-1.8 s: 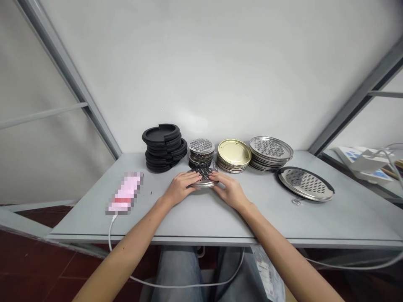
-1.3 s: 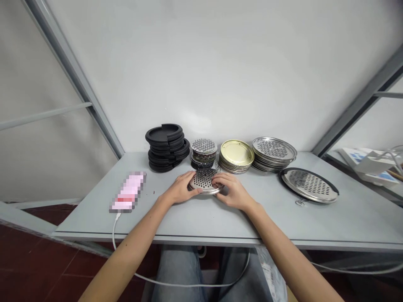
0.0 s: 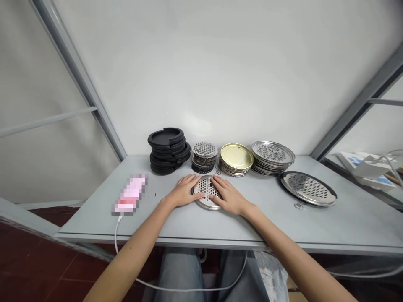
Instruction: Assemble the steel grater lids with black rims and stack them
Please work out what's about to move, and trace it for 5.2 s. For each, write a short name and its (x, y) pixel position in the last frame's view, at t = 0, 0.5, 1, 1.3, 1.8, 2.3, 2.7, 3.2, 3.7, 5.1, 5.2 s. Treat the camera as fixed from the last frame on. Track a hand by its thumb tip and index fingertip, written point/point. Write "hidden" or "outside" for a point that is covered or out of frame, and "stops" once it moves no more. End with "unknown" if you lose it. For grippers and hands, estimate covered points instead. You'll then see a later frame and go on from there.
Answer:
perforated steel grater lid: (208, 192) (213, 190) (215, 191) (216, 190) stops
black rimmed round holder: (166, 137) (166, 137) (166, 137) (166, 137) (166, 137) (168, 136) (169, 136) (166, 136) (174, 135) (190, 187) (190, 185)
left hand: (204, 195)/(201, 177) (204, 196)/(202, 178) (205, 200)/(202, 180) (204, 192)/(201, 179) (188, 173)/(190, 171) (175, 143)/(171, 136) (169, 147)/(168, 140) (165, 148)/(169, 144) (163, 148)/(166, 143) (186, 172)/(191, 167) (185, 171)/(189, 165)
right hand: (209, 196)/(209, 179) (216, 192)/(214, 179) (224, 182)/(220, 178) (223, 183)/(220, 178) (225, 184)/(221, 179) (227, 183)/(222, 180) (193, 149)/(187, 138) (175, 142)/(171, 139) (186, 137)/(182, 135) (219, 187)/(213, 175) (219, 189)/(215, 175)

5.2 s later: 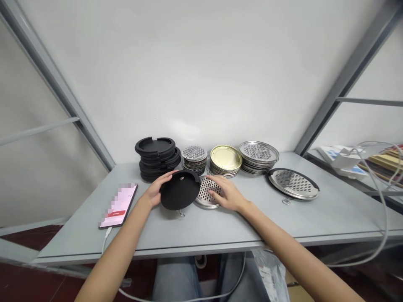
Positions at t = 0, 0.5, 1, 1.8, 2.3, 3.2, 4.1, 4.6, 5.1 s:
perforated steel grater lid: (208, 191) (228, 193) (228, 193) (227, 195) (225, 189) (215, 193) (207, 193) (208, 193) (205, 191)
black rimmed round holder: (180, 190) (183, 193) (189, 195) (188, 191) (193, 193) (197, 193) (200, 197) stops
left hand: (174, 177)/(179, 171) (170, 183)/(172, 174) (185, 196)/(186, 188) (189, 205)/(185, 189) (192, 212)/(189, 193) (199, 206)/(195, 176) (196, 212)/(196, 182) stops
right hand: (210, 192)/(204, 178) (230, 176)/(227, 176) (229, 178)/(225, 178) (226, 183)/(229, 175) (227, 178)/(226, 175) (222, 180)/(221, 177) (216, 213)/(211, 180) stops

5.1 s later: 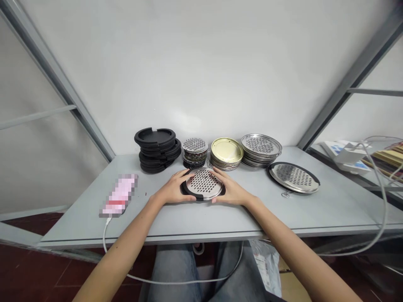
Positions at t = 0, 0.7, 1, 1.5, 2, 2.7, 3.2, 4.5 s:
left hand: (195, 201)/(194, 174) (195, 200)/(190, 167) (195, 198)/(190, 167) (192, 199)/(189, 169) (193, 200)/(190, 169) (191, 201)/(189, 167) (194, 200)/(191, 169) (194, 189)/(195, 176)
right hand: (213, 203)/(210, 170) (214, 195)/(211, 172) (212, 195)/(210, 171) (212, 193)/(212, 171) (212, 196)/(212, 170) (212, 197)/(211, 170) (210, 199)/(209, 172) (213, 186)/(212, 171)

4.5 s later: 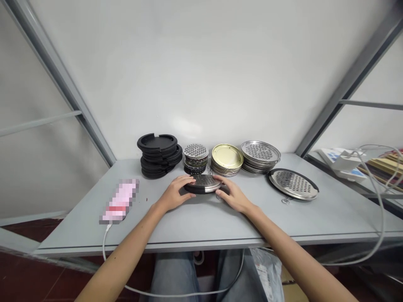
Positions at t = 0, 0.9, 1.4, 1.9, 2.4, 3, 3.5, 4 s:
perforated steel grater lid: (204, 183) (201, 182) (200, 186) (200, 187) (205, 191) (205, 191) (204, 192) (206, 196)
left hand: (195, 194)/(196, 181) (193, 197)/(194, 182) (190, 203)/(195, 185) (194, 198)/(192, 177) (195, 206)/(195, 180) (196, 207)/(195, 179) (191, 198)/(192, 177) (195, 205)/(198, 180)
right hand: (215, 192)/(213, 176) (222, 185)/(219, 181) (220, 193)/(214, 178) (213, 204)/(208, 185) (212, 208)/(209, 181) (212, 207)/(209, 183) (221, 188)/(217, 188) (217, 189)/(214, 177)

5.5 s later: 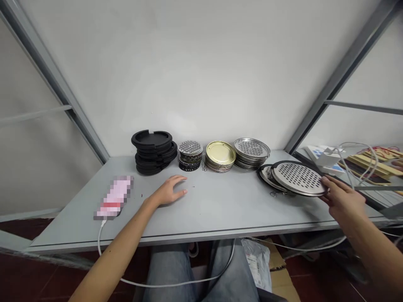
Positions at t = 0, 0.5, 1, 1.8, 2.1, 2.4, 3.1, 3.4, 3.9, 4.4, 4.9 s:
perforated steel grater lid: (300, 178) (292, 176) (285, 175) stops
black rimmed round holder: (300, 175) (292, 174) (285, 173) stops
left hand: (186, 191)/(188, 179) (185, 190)/(186, 181) (186, 190)/(187, 181) (187, 193)/(187, 183) (186, 194)/(188, 183) (186, 193)/(188, 184) (186, 188)/(185, 179) (187, 187)/(186, 178) (195, 181)/(194, 173) (186, 177)/(193, 175) (193, 183)/(192, 176)

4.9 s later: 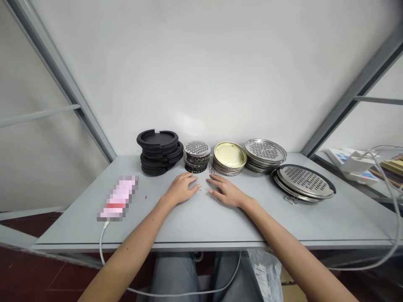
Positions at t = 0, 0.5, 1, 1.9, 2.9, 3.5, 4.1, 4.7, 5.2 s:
gold metal plate: (230, 154) (230, 154) (230, 154) (230, 155) (230, 154) (230, 153) (230, 154) (217, 177) (201, 189)
left hand: (199, 186)/(199, 178) (200, 187)/(199, 180) (200, 187)/(198, 180) (198, 184)/(198, 180) (199, 185)/(198, 181) (198, 189)/(198, 180) (198, 189)/(198, 180) (189, 176)/(192, 175) (190, 177)/(192, 177)
right hand: (209, 192)/(207, 180) (209, 192)/(206, 180) (221, 176)/(215, 174) (232, 167)/(228, 167) (229, 166)/(225, 165) (229, 166)/(224, 164) (229, 164)/(224, 162) (234, 174)/(231, 173) (215, 205)/(207, 201)

